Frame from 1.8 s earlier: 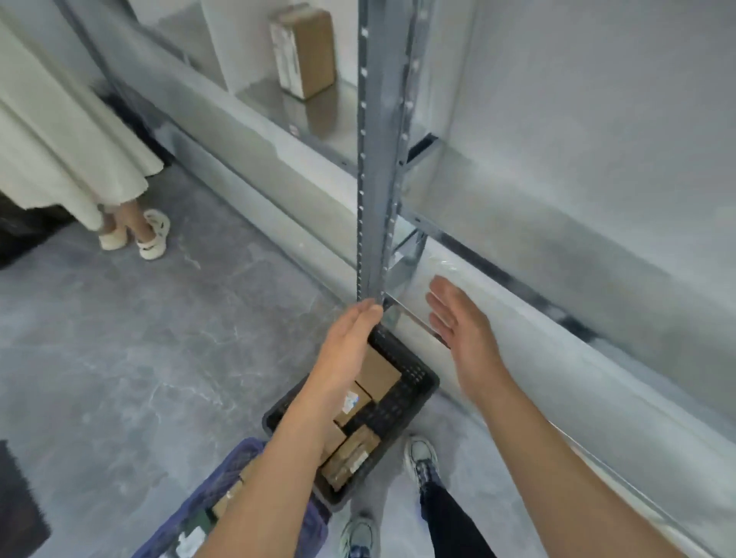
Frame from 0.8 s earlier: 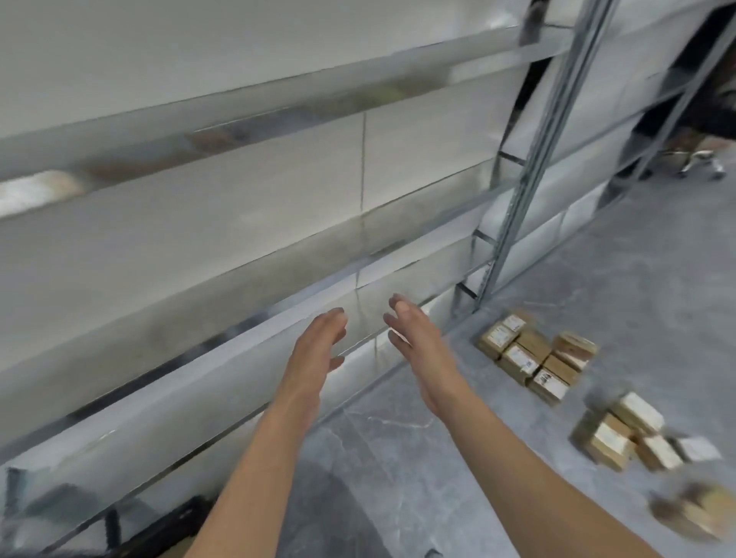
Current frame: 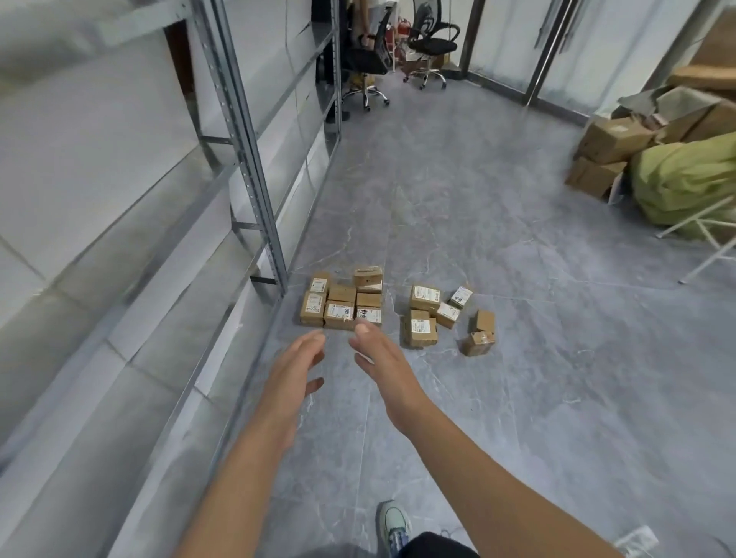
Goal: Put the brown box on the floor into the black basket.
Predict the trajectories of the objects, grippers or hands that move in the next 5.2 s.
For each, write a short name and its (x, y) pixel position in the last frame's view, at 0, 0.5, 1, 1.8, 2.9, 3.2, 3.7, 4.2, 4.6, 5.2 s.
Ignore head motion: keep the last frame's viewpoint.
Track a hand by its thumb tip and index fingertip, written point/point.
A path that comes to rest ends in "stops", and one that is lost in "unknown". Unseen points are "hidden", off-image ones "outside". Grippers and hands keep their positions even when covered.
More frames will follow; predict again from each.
flat brown box with shiny tape: (368, 276) (368, 276) (368, 276) (368, 276) (368, 276) (368, 276) (369, 273) (353, 229) (327, 168) (246, 161)
left hand: (318, 334)/(323, 328) (392, 323)/(393, 324) (441, 285)/(438, 291) (377, 239)/(380, 246) (362, 234)/(362, 242) (354, 258)/(356, 261) (356, 259)/(361, 266) (338, 217)/(339, 221) (311, 156)/(317, 161) (245, 144)/(234, 155)
right hand: (355, 324)/(355, 314) (421, 312)/(414, 310) (471, 277)/(461, 279) (410, 227)/(408, 238) (390, 225)/(392, 242) (382, 255)/(385, 264) (379, 261)/(378, 269) (365, 208)/(363, 220) (345, 141)/(338, 157) (262, 122)/(252, 141)

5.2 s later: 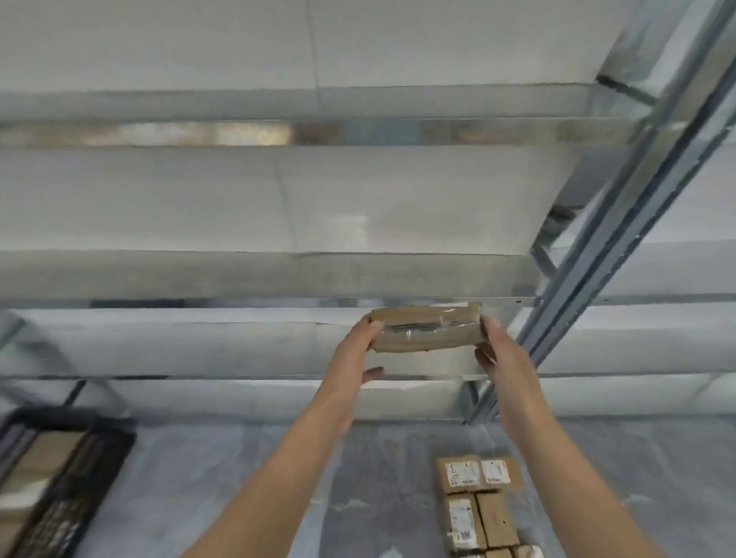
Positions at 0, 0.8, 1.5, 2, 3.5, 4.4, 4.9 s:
flat brown box with shiny tape: (425, 328) outside outside outside (72, 466) (29, 470) (35, 468)
left hand: (379, 322)/(390, 314) outside outside outside (43, 476)/(57, 488) outside/(5, 492) outside
right hand: (489, 318)/(470, 317) (40, 373)/(27, 382) outside outside (81, 453)/(92, 451) (34, 452)/(51, 450) outside

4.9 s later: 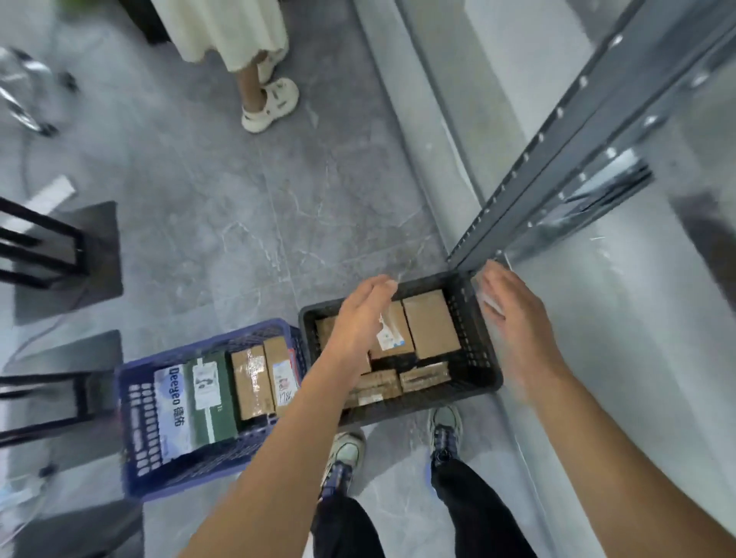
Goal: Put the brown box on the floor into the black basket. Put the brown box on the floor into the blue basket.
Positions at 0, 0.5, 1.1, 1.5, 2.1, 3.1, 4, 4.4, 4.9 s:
left hand: (393, 283)/(397, 282) (675, 264)/(668, 254) unknown
right hand: (489, 271)/(484, 259) outside unknown

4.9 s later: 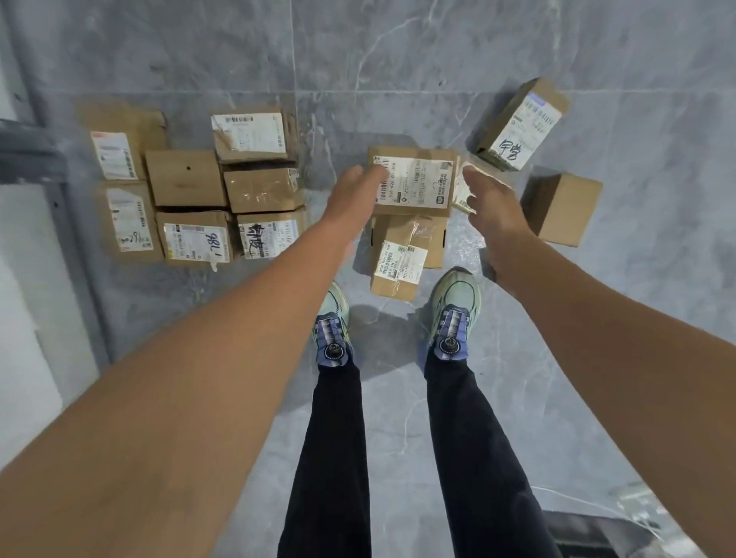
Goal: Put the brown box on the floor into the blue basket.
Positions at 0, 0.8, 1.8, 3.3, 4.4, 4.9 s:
brown box with large white label: (413, 181) (383, 170) hidden outside outside outside
left hand: (383, 174)/(384, 182) (314, 166)/(338, 171) unknown
right hand: (468, 171)/(462, 179) (459, 147)/(415, 169) unknown

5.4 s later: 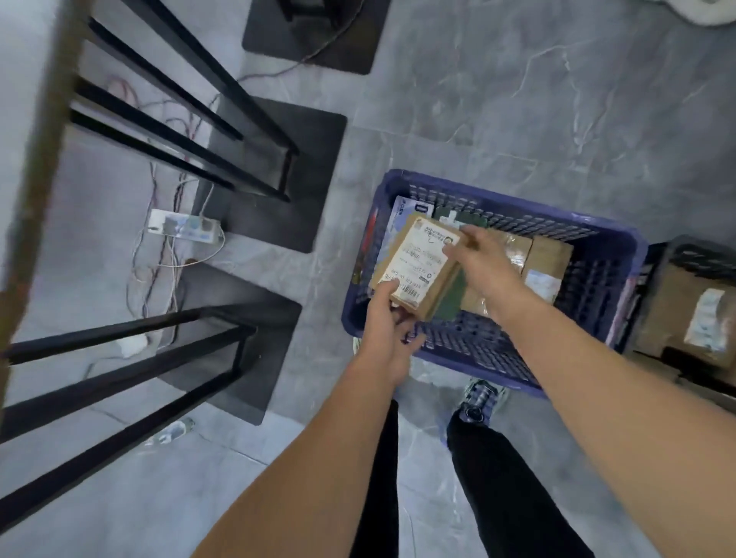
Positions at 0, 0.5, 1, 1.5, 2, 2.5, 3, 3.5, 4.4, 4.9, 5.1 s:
brown box with large white label: (419, 265) (411, 223) (411, 222) (406, 212) stops
left hand: (404, 279)/(410, 289) (396, 236)/(410, 241) (394, 237)/(407, 242) (469, 179)/(473, 182) unknown
right hand: (445, 247)/(454, 230) (424, 221)/(424, 214) (423, 229)/(415, 219) (552, 186)/(549, 177) unknown

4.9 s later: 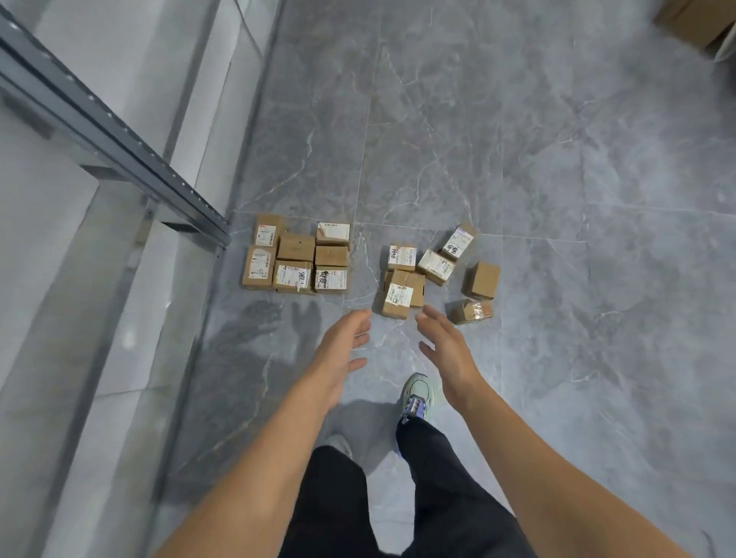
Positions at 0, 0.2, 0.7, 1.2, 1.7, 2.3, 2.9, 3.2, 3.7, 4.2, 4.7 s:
long brown box with small label: (399, 295) (399, 295) (399, 295) (399, 295) (395, 285) (328, 177) outside outside outside outside outside
left hand: (367, 313)/(372, 315) (384, 285)/(384, 291) (382, 271)/(381, 280) (380, 290)/(381, 300) (365, 280)/(373, 292) (269, 195)/(287, 193) outside outside unknown
right hand: (417, 315)/(421, 306) (426, 293)/(429, 290) (414, 275)/(421, 281) (406, 262)/(408, 266) (402, 250)/(402, 262) (360, 130)/(347, 138) outside outside unknown

